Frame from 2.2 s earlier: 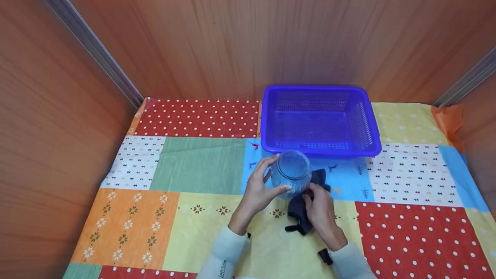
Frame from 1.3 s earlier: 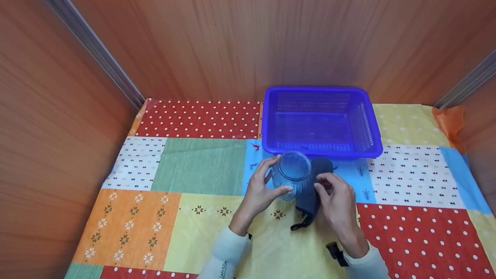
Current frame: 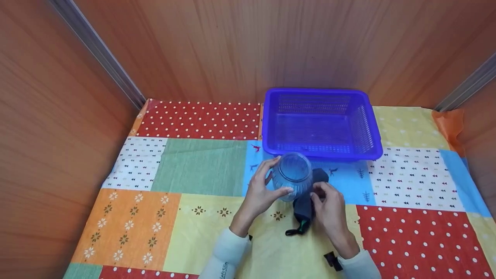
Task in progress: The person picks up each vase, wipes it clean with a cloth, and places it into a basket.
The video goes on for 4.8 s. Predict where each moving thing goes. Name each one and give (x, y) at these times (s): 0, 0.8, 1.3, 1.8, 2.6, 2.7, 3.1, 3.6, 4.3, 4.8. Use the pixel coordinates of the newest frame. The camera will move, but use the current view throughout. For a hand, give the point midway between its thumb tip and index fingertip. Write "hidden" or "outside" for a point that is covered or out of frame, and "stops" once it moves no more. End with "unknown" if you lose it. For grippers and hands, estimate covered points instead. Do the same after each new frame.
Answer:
dark grey cloth: (308, 200) (305, 204) (311, 194) (312, 189) (312, 190) (311, 190) (310, 193) (306, 203) (308, 199) (311, 191)
right hand: (308, 190) (302, 195) (311, 187) (311, 178) (312, 181) (312, 182) (312, 187) (302, 195) (307, 191) (312, 183)

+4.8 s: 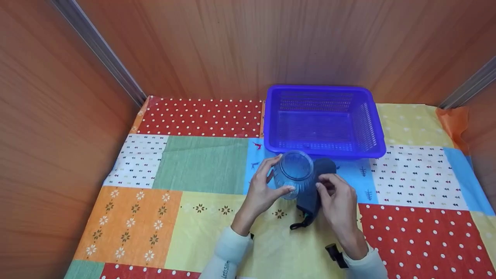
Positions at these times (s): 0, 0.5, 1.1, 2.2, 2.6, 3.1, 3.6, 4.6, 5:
dark grey cloth: (313, 190) (313, 187) (313, 187) (311, 188) (311, 187) (311, 187) (311, 188) (311, 191) (307, 199)
right hand: (314, 182) (313, 180) (315, 182) (313, 182) (313, 180) (311, 180) (311, 178) (313, 183) (306, 191)

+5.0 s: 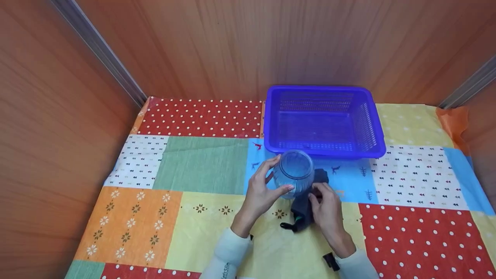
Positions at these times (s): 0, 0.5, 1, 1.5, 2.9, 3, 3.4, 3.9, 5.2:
dark grey cloth: (307, 199) (305, 202) (310, 196) (312, 190) (306, 202) (306, 202) (307, 200) (312, 193) (311, 191)
right hand: (306, 191) (303, 194) (310, 189) (312, 178) (302, 195) (302, 195) (303, 193) (312, 184) (312, 184)

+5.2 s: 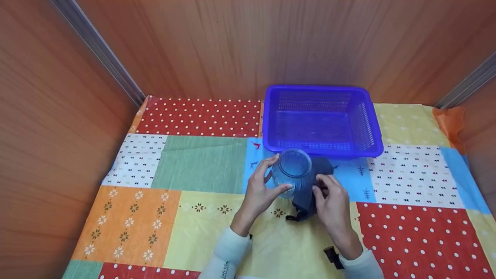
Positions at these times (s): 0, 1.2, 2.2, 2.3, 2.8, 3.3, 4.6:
dark grey cloth: (310, 190) (306, 197) (310, 187) (311, 187) (310, 190) (305, 199) (311, 188)
right hand: (311, 183) (305, 190) (310, 179) (311, 179) (312, 184) (304, 191) (310, 178)

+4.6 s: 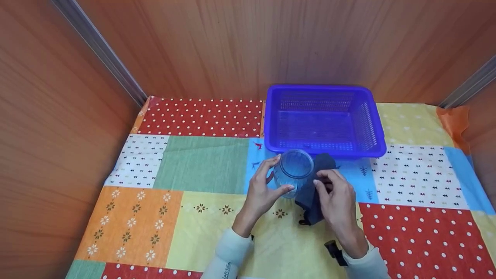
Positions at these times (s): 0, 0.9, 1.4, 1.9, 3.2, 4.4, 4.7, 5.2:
dark grey cloth: (313, 189) (312, 189) (307, 200) (306, 202) (313, 189) (307, 200) stops
right hand: (312, 178) (312, 183) (305, 192) (303, 194) (313, 177) (306, 190) (302, 193) (307, 190)

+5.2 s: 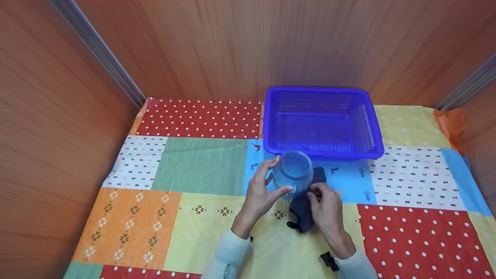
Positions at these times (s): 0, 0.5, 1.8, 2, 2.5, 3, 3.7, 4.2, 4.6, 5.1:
dark grey cloth: (306, 200) (311, 193) (305, 203) (304, 204) (305, 201) (308, 196) (310, 193) (311, 193) (315, 189) (318, 188)
right hand: (306, 192) (311, 183) (302, 194) (300, 196) (304, 193) (307, 181) (309, 185) (311, 184) (312, 180) (316, 173)

